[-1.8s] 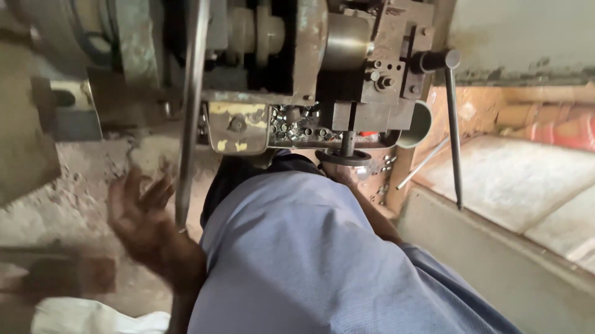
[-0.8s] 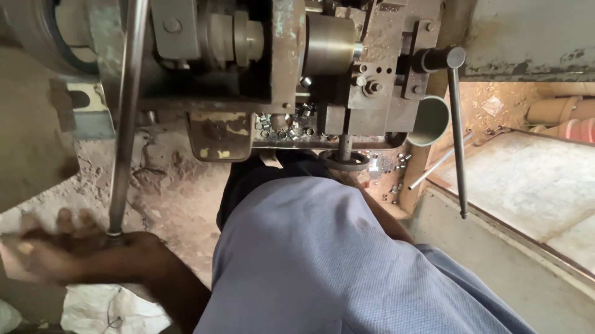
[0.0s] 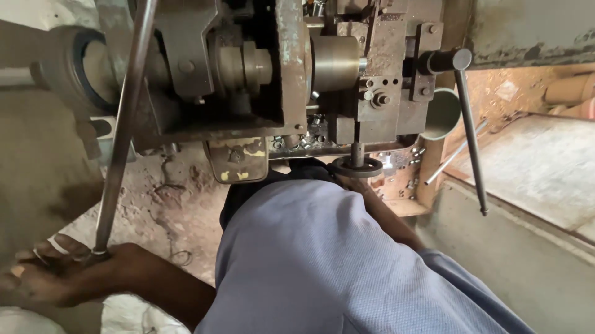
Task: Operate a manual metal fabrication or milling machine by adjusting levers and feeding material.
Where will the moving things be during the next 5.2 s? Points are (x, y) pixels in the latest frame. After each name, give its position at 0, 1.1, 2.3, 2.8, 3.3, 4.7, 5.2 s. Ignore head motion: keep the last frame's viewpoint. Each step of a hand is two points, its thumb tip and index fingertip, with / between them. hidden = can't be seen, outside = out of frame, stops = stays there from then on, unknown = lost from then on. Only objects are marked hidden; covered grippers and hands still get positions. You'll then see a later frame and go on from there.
long steel lever: (124, 125) (127, 124) (121, 132) (121, 133) (118, 132) (128, 129) (135, 121)
left hand: (72, 251)/(28, 281) (58, 275)/(15, 266) (59, 270)/outside (66, 258)/outside (70, 265)/(8, 269) (39, 288)/(11, 264) (32, 272)/(9, 255)
right hand: (332, 174)/(331, 166) (335, 185)/(337, 184) (393, 169)/(370, 179) (401, 166)/(380, 181) (388, 165)/(367, 182) (371, 178)/(369, 178) (395, 166)/(370, 175)

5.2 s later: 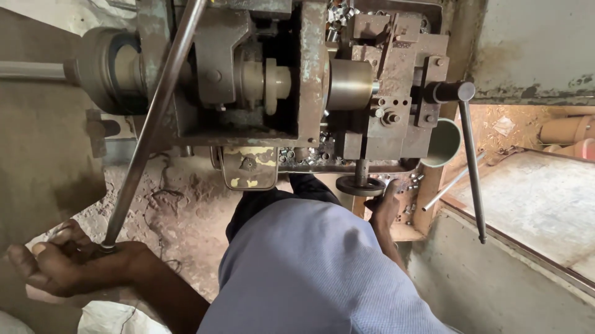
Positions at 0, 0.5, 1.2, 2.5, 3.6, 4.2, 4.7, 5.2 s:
long steel lever: (152, 122) (149, 126) (149, 124) (145, 124) (148, 127) (141, 126) stops
left hand: (40, 260)/(19, 242) (44, 261)/(29, 239) (75, 244)/(45, 235) (62, 245)/(47, 237) (86, 234)/(61, 237) (65, 237)/(44, 235) (68, 237)/(49, 234) (62, 252)/(46, 231)
right hand: (396, 182)/(372, 190) (398, 179)/(375, 190) (346, 200)/(342, 196) (400, 178)/(372, 187) (334, 188)/(338, 190) (367, 186)/(363, 184) (398, 176)/(372, 178) (399, 173)/(377, 184)

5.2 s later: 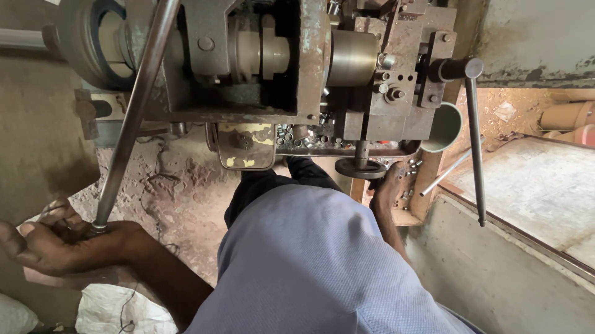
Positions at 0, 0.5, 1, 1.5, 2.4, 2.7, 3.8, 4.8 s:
left hand: (53, 243)/(35, 221) (45, 238)/(23, 220) (55, 240)/(32, 217) (51, 244)/(14, 229) (54, 248)/(42, 228) (60, 240)/(44, 228) (37, 248)/(3, 231) (40, 246)/(6, 231)
right hand: (400, 165)/(377, 176) (364, 172)/(359, 169) (350, 174)/(342, 165) (346, 178)/(347, 171) (402, 168)/(377, 187) (355, 170)/(347, 181) (363, 181)/(362, 175) (399, 170)/(374, 185)

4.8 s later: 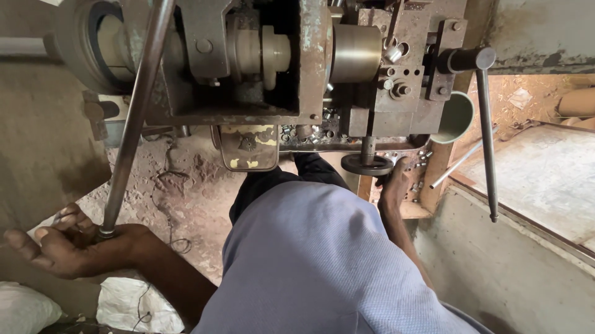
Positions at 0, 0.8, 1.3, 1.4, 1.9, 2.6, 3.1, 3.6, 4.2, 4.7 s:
long steel lever: (135, 116) (145, 114) (136, 114) (138, 115) stops
left hand: (43, 241)/(11, 226) (73, 235)/(51, 222) (39, 241)/(7, 228) (46, 241)/(20, 223) (65, 224)/(66, 222) (49, 247)/(24, 220) (64, 233)/(31, 219) (65, 224)/(44, 225) (60, 231)/(39, 223) (71, 226)/(47, 228)
right hand: (406, 159)/(380, 175) (359, 172)/(351, 165) (382, 177)/(374, 175) (361, 171)/(361, 166) (409, 160)/(386, 172) (362, 168)/(359, 163) (349, 178)/(349, 178) (369, 175)/(361, 179) (409, 163)/(382, 167) (417, 161)/(387, 178)

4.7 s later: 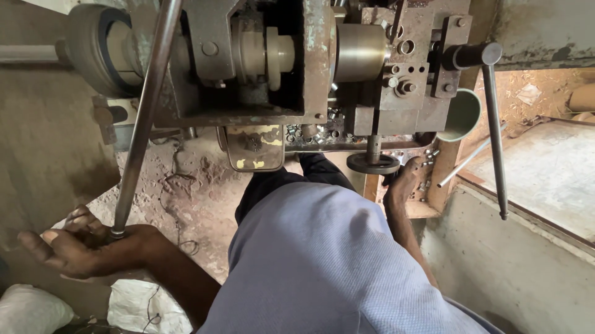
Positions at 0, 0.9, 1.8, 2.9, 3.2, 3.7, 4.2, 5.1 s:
long steel lever: (144, 116) (158, 120) (140, 117) (141, 117) (151, 119) (141, 119) stops
left hand: (76, 228)/(53, 230) (73, 236)/(61, 227) (46, 240)/(17, 230) (49, 241)/(25, 224) (63, 239)/(51, 219) (52, 244)/(27, 231) (45, 246)/(18, 232) (97, 223)/(56, 235)
right hand: (421, 160)/(391, 177) (359, 171)/(354, 166) (403, 164)/(381, 165) (380, 169)/(373, 169) (355, 174)/(353, 171) (377, 175)/(372, 175) (408, 163)/(383, 164) (351, 166)/(354, 161)

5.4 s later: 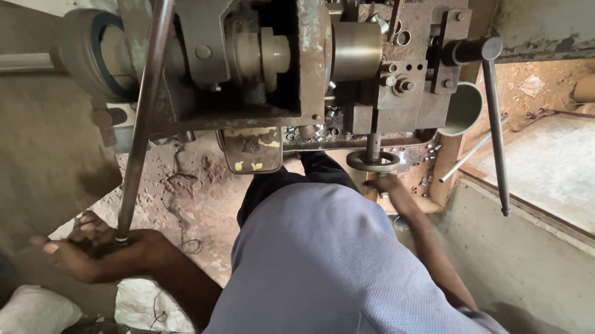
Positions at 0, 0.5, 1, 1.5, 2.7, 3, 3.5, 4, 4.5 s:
left hand: (86, 238)/(53, 240) (67, 243)/(31, 248) (62, 249)/(26, 242) (82, 231)/(46, 236) (80, 250)/(69, 232) (67, 244)/(29, 243) (44, 253)/(23, 238) (48, 257)/(25, 240) (78, 238)/(47, 243)
right hand: (373, 176)/(367, 179) (348, 172)/(347, 169) (366, 172)/(361, 168) (415, 158)/(386, 174) (360, 163)/(357, 161) (365, 177)/(363, 180) (395, 164)/(377, 170) (416, 159)/(390, 176) (357, 166)/(359, 166)

